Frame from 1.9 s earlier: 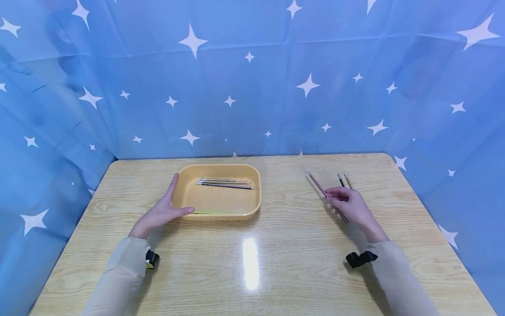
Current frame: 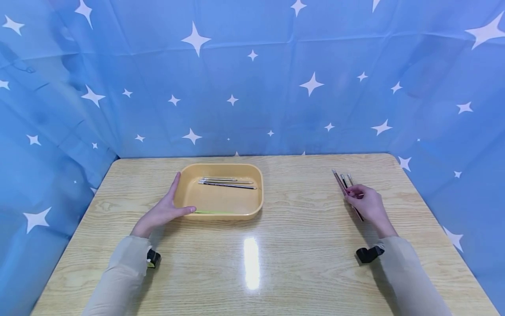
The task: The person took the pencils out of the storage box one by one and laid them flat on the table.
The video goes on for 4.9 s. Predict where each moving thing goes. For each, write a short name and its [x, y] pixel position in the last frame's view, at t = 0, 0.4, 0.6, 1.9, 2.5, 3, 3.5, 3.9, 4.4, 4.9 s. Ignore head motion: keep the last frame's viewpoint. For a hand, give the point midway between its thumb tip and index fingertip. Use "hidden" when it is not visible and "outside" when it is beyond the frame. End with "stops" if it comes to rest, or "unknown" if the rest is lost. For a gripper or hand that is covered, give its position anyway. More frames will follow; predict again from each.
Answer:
right hand: [354, 194] [353, 194] [353, 194] [317, 193] [294, 192] [276, 188] [259, 185] [247, 189] [238, 191] [232, 188]

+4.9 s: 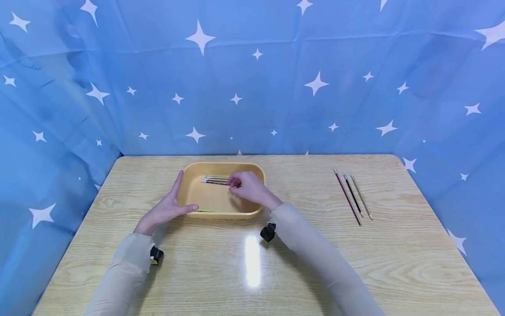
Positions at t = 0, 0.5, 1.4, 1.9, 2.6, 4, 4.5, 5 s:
dark blue pencil: [229, 184] [229, 185] [228, 186] [228, 190] [224, 184] [254, 177] [279, 181] [301, 187]
right hand: [235, 187] [232, 186] [232, 190] [233, 190] [229, 185] [262, 178] [285, 180] [306, 184]

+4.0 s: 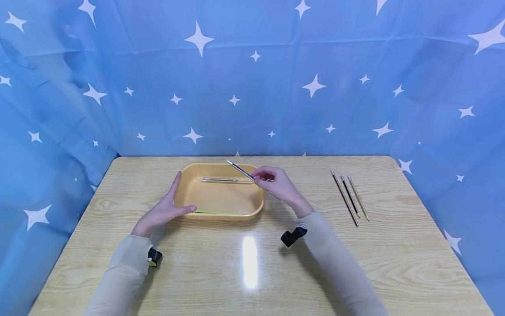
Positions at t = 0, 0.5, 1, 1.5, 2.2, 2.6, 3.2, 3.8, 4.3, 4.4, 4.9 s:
dark blue pencil: [252, 178] [277, 182] [298, 188] [318, 192] [338, 194] stops
right hand: [260, 179] [283, 180] [303, 185] [322, 187] [344, 190] [344, 191] [344, 192] [342, 192] [346, 189] [345, 187] [325, 187]

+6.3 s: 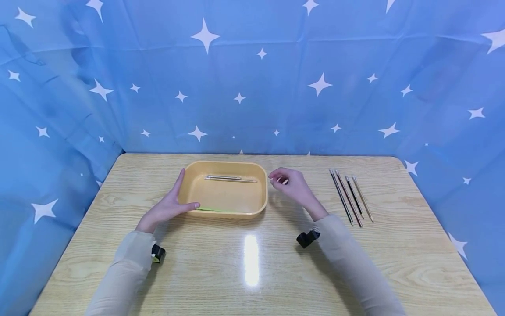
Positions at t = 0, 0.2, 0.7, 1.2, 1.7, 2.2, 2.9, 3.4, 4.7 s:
right hand: [277, 180] [271, 179] [256, 180] [244, 181] [238, 181] [238, 182] [240, 185] [242, 182] [235, 183]

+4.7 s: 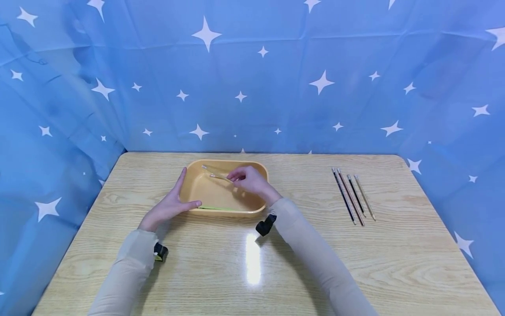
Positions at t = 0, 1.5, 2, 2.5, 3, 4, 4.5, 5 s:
long yellow pencil: [228, 179] [275, 177] [300, 185] [322, 192] [333, 195] stops
right hand: [237, 182] [287, 181] [310, 189] [331, 194] [341, 195] [347, 195] stops

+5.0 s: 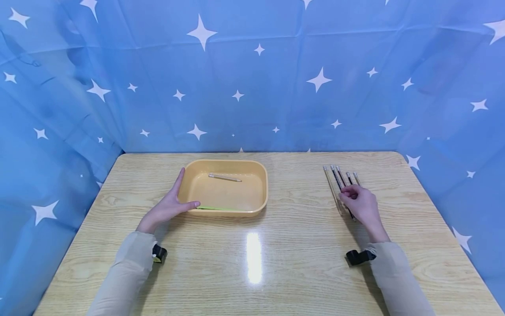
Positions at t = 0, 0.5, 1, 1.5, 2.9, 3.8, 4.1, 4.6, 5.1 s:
neon green pencil: [223, 209] [223, 209] [223, 209] [223, 209] [221, 209] [220, 203] [219, 194] [219, 185] [229, 179]
right hand: [347, 193] [333, 192] [308, 190] [276, 187] [231, 207] [230, 203] [231, 192] [233, 185] [244, 179]

